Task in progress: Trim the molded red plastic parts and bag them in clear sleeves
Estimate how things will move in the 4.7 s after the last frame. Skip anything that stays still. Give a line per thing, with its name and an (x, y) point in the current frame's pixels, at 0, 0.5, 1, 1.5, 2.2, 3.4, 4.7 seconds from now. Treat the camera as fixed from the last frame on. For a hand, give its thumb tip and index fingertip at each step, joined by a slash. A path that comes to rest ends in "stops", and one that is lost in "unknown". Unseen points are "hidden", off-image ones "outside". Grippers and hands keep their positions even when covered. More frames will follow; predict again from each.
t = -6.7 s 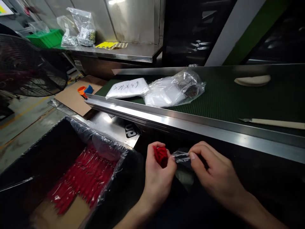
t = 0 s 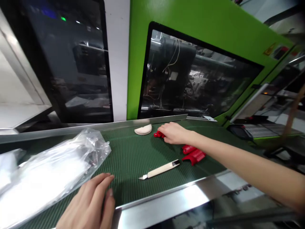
trimming knife with cream handle: (160, 170) (160, 170) (160, 170) (160, 170) (160, 170) (160, 170) outside
red molded plastic part: (194, 156) (194, 156) (192, 156) (191, 157) (202, 155) outside hidden
red molded plastic part: (190, 149) (189, 149) (189, 149) (190, 150) (194, 140) (187, 159) outside
red molded plastic part: (161, 135) (164, 144) (170, 148) stops
left hand: (110, 193)/(112, 178) (108, 194)/(111, 182) (107, 194)/(110, 184) (106, 196)/(110, 185) (201, 162)/(196, 154) outside unknown
right hand: (166, 137)/(162, 134) (175, 149)/(163, 144) (205, 162)/(182, 145) (202, 162)/(181, 146) (195, 141)/(197, 136) (183, 165)/(177, 157) unknown

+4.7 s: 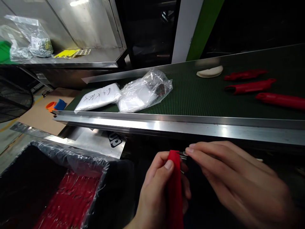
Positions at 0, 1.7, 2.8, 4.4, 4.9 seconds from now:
trimming knife with cream handle: (222, 157) (221, 192) (219, 166) (236, 174) outside
red molded plastic part: (175, 190) (164, 175) (169, 196) (171, 207) (182, 179)
left hand: (169, 159)/(182, 165) (166, 154)/(168, 152) (183, 181)/(182, 182) (177, 176)/(197, 219) (190, 157)/(196, 165)
right hand: (209, 167)/(188, 153) (215, 197)/(198, 185) (215, 173)/(199, 160) (204, 180)/(188, 178) unknown

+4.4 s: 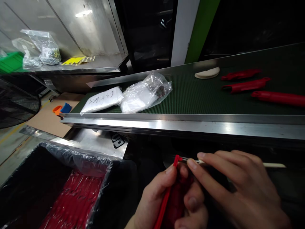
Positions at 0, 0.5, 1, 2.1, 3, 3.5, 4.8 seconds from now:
trimming knife with cream handle: (229, 163) (301, 128) outside (244, 154) (208, 166) (207, 166) hidden
red molded plastic part: (171, 194) (181, 169) (196, 91) (191, 96) stops
red molded plastic part: (280, 99) (280, 99) (270, 93) (184, 169) (174, 198) (175, 199) (162, 176)
left hand: (175, 165)/(193, 202) (186, 148)/(193, 156) (203, 92)/(204, 82) (201, 185)/(185, 154) (168, 165)/(182, 175) (169, 165)/(180, 176) (157, 145)/(165, 152)

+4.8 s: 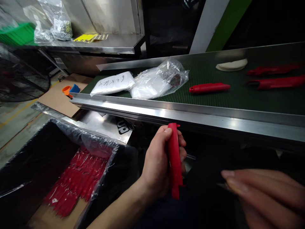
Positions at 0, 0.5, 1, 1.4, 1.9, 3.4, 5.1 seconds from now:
trimming knife with cream handle: hidden (231, 162) (234, 165) (237, 167) (234, 168) (280, 153) (236, 156)
red molded plastic part: (174, 160) (180, 164) (187, 179) (185, 180) (188, 181) (202, 216) (158, 148)
left hand: (172, 130)/(180, 138) (206, 166)/(189, 166) (215, 185)/(191, 181) (198, 174)/(196, 172) (208, 176)/(202, 172) (198, 172)/outside (146, 118)/(162, 119)

